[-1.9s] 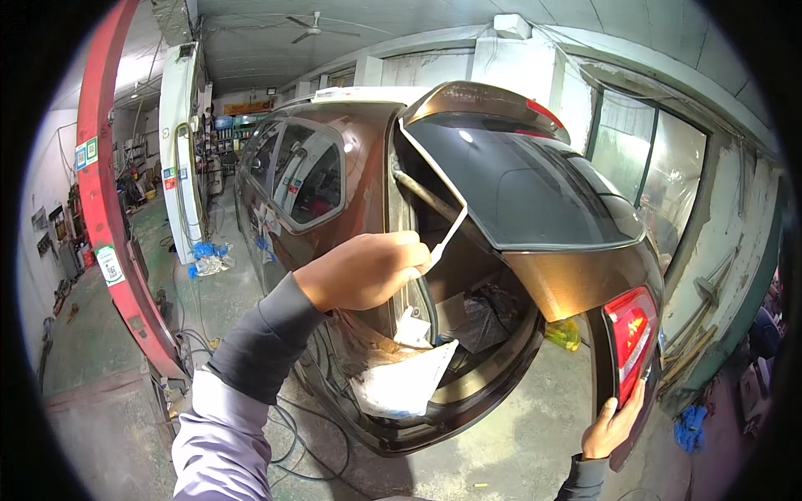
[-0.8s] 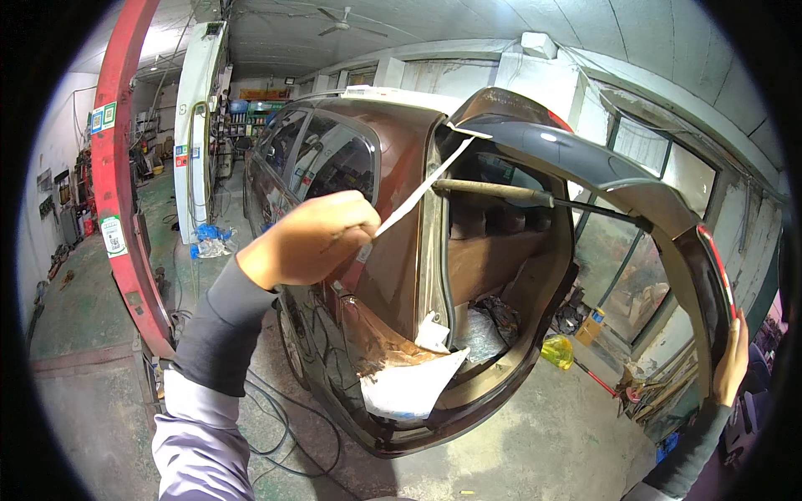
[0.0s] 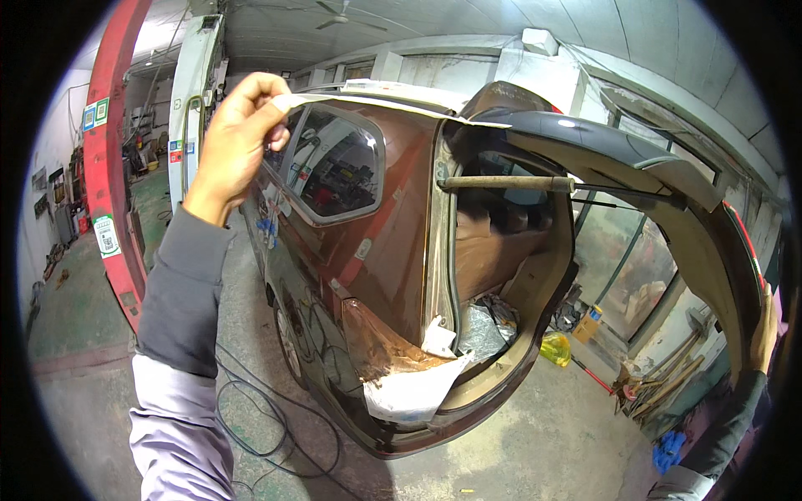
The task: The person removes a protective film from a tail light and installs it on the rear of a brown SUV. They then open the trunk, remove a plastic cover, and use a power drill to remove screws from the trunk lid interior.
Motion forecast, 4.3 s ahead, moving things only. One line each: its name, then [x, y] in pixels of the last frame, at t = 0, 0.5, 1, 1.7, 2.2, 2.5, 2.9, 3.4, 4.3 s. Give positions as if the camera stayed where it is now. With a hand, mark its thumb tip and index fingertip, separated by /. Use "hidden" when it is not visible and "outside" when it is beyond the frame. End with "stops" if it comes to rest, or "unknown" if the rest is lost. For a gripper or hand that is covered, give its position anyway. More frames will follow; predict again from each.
brown SUV tailgate: [660, 194] [657, 182] [651, 168] stops
strip of masking tape: [382, 103] [388, 73] [406, 64] [391, 58] [399, 71] [403, 69] [396, 74] [396, 79] [405, 79]
left hand: [287, 96]/[290, 93] [282, 36]/[289, 37] outside [257, 34]/[273, 31] [279, 49]/[291, 48] [292, 60]/[303, 61] [295, 67]/[304, 69] [300, 71]/[309, 73] [305, 73]/[314, 76]
right hand: [770, 295]/[766, 281] [775, 292]/[774, 276] [751, 341]/[763, 318] [471, 118]/[474, 117] [476, 121]/[484, 122] [478, 119]/[482, 116] [479, 119]/[482, 113] [477, 123]/[482, 112] [480, 59]/[498, 64]

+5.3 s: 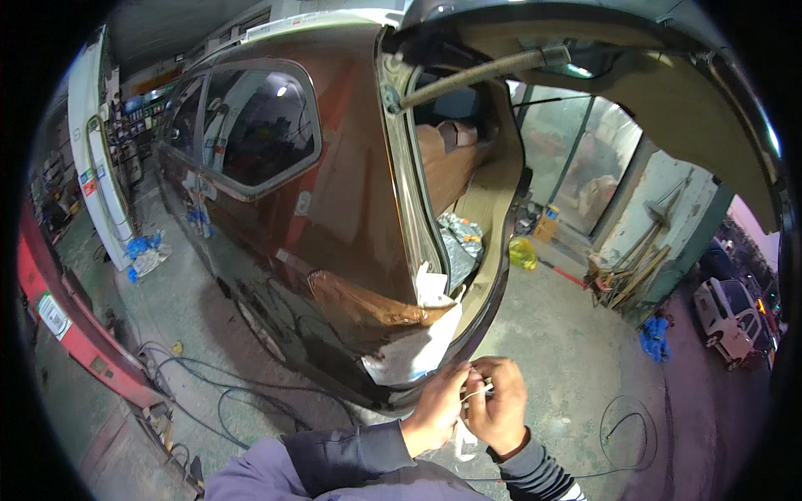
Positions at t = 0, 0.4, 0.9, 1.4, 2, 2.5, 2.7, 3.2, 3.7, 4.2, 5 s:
strip of masking tape: [469, 407] [462, 432] [416, 458] [410, 427] [444, 387] [444, 382] [443, 385] [439, 385] [438, 376] [443, 382] [453, 380]
paint-stained masking newspaper: [395, 332] [395, 332] [397, 333] [399, 335] [408, 329] [414, 331] [412, 333] [416, 341] [397, 350] [388, 349] [404, 349]
left hand: [464, 365]/[475, 370] [449, 406]/[448, 422] [409, 434]/[400, 448] [410, 410]/[396, 423] [429, 336]/[423, 348] [429, 332]/[434, 340] [427, 334]/[432, 342] [423, 340]/[426, 344] [423, 343]/[422, 351] [420, 345]/[421, 350] [430, 336]/[440, 342]
right hand: [474, 378]/[478, 373] [469, 444]/[458, 422] [425, 265]/[429, 254] [451, 289]/[455, 290] [458, 338]/[459, 330] [474, 319]/[472, 312] [456, 297]/[451, 288] [476, 324]/[477, 331] [438, 307]/[431, 312] [457, 341]/[461, 337] [448, 318]/[451, 319]

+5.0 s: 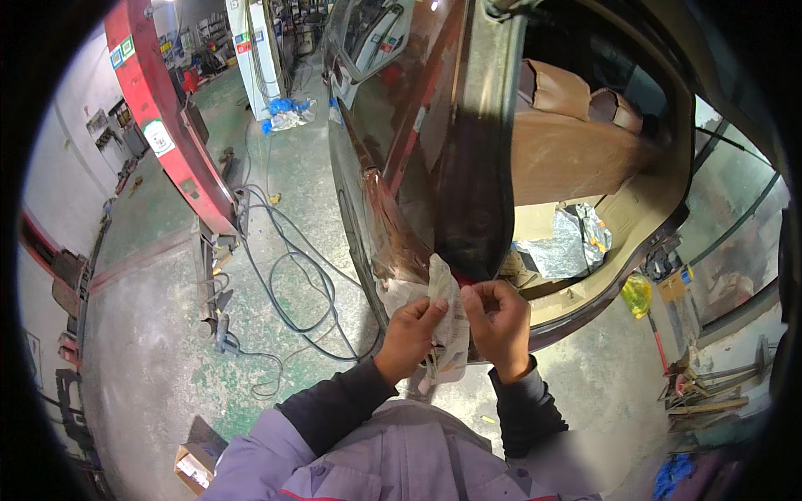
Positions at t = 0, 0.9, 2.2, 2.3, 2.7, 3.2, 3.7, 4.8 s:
paint-stained masking newspaper: [432, 301] [415, 280] [419, 292] [420, 294] [410, 289] [405, 321] [370, 316] [377, 342]
left hand: [442, 301]/[449, 315] [447, 323]/[460, 332] [400, 303]/[419, 318] [399, 306]/[416, 317] [388, 320]/[417, 309] [379, 306]/[398, 316] [326, 281]/[359, 291] [361, 317]/[376, 307]
right hand: [464, 293]/[472, 297] [435, 299]/[441, 299] [421, 312]/[438, 305] [415, 307]/[438, 294] [391, 318]/[430, 292] [436, 369]/[451, 365] [429, 341]/[419, 339] [421, 367]/[432, 357]

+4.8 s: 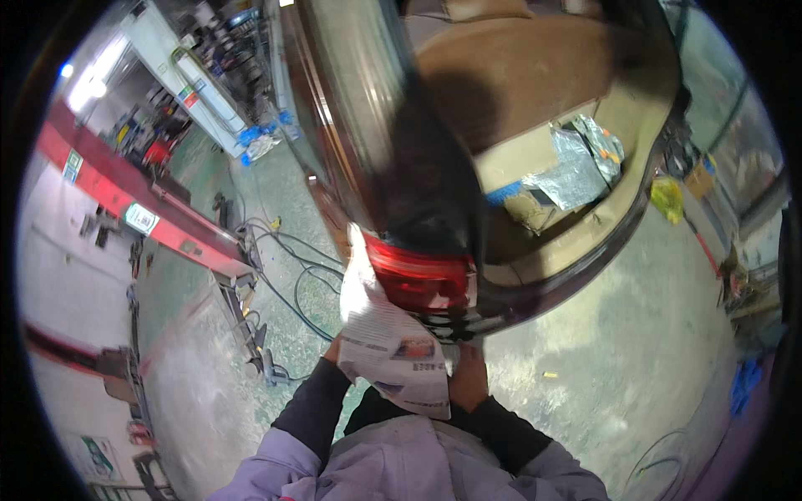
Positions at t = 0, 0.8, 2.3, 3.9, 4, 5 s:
paint-stained masking newspaper: [388, 344] [398, 287] [375, 267] [364, 267] stops
left hand: [357, 327]/[377, 307] [400, 333]/[421, 300] [377, 324]/[429, 302] [377, 311]/[420, 301] [377, 312]/[421, 301] [394, 317]/[431, 307]
right hand: [445, 357]/[456, 341] [400, 267]/[412, 266] [332, 296]/[350, 287] [327, 178]/[333, 179] [325, 179]/[330, 180] [301, 177]/[318, 176]

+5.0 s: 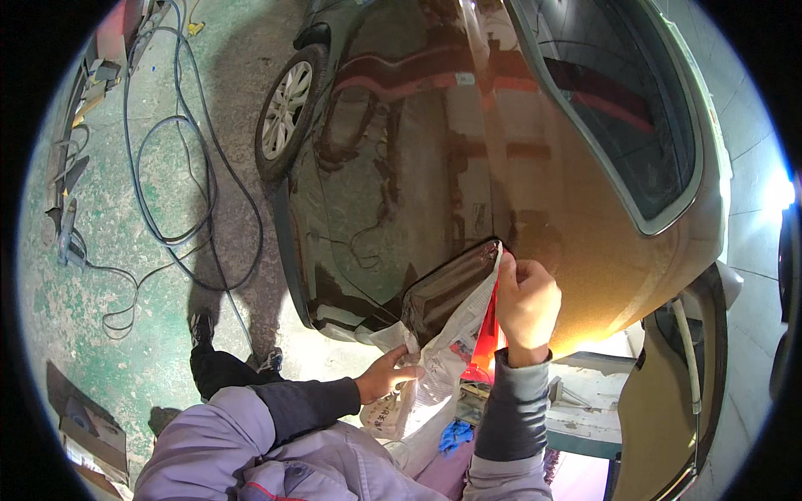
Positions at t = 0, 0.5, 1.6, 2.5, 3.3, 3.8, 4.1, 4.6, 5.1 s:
paint-stained masking newspaper: [445, 338] [440, 340] [427, 351] [386, 371] [367, 433] [385, 494] [371, 487] [404, 498] outside
left hand: [421, 371]/[419, 356] [423, 371]/[421, 355] [426, 376]/[419, 350] [416, 404]/[416, 378] [362, 447]/[370, 429] [311, 488]/[318, 480] [303, 467]/[310, 467] [345, 492]/[347, 486] outside/[424, 484]
right hand: [508, 257]/[510, 269] [504, 244]/[508, 253] [468, 295]/[469, 294] [356, 422]/[355, 411] [406, 472]/[402, 471] outside/[428, 500] outside outside outside

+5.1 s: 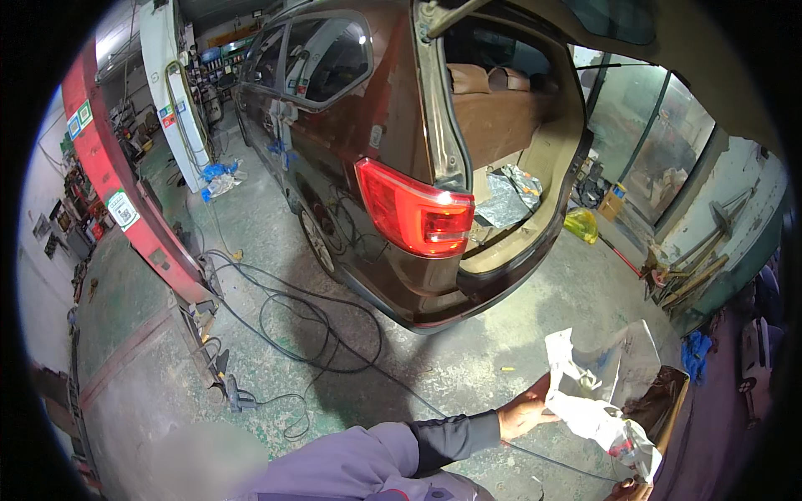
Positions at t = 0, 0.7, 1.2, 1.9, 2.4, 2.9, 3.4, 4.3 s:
paint-stained masking newspaper: [614, 401] [567, 413] [604, 454] [665, 417] [699, 401] [699, 368] hidden hidden
left hand: [546, 396]/[560, 372] [536, 424]/[542, 398] [599, 457]/[605, 439] [663, 388]/[660, 410] [700, 388]/[692, 404] [695, 351]/[695, 365] [679, 314]/[676, 323] [689, 290]/[684, 292]
right hand: [642, 478]/[641, 471] [601, 466]/[603, 461] [631, 455]/[617, 440] [658, 427]/[672, 423] [701, 399]/[704, 407] [702, 371]/[708, 363] [698, 341]/[696, 343] [675, 267]/[669, 269]

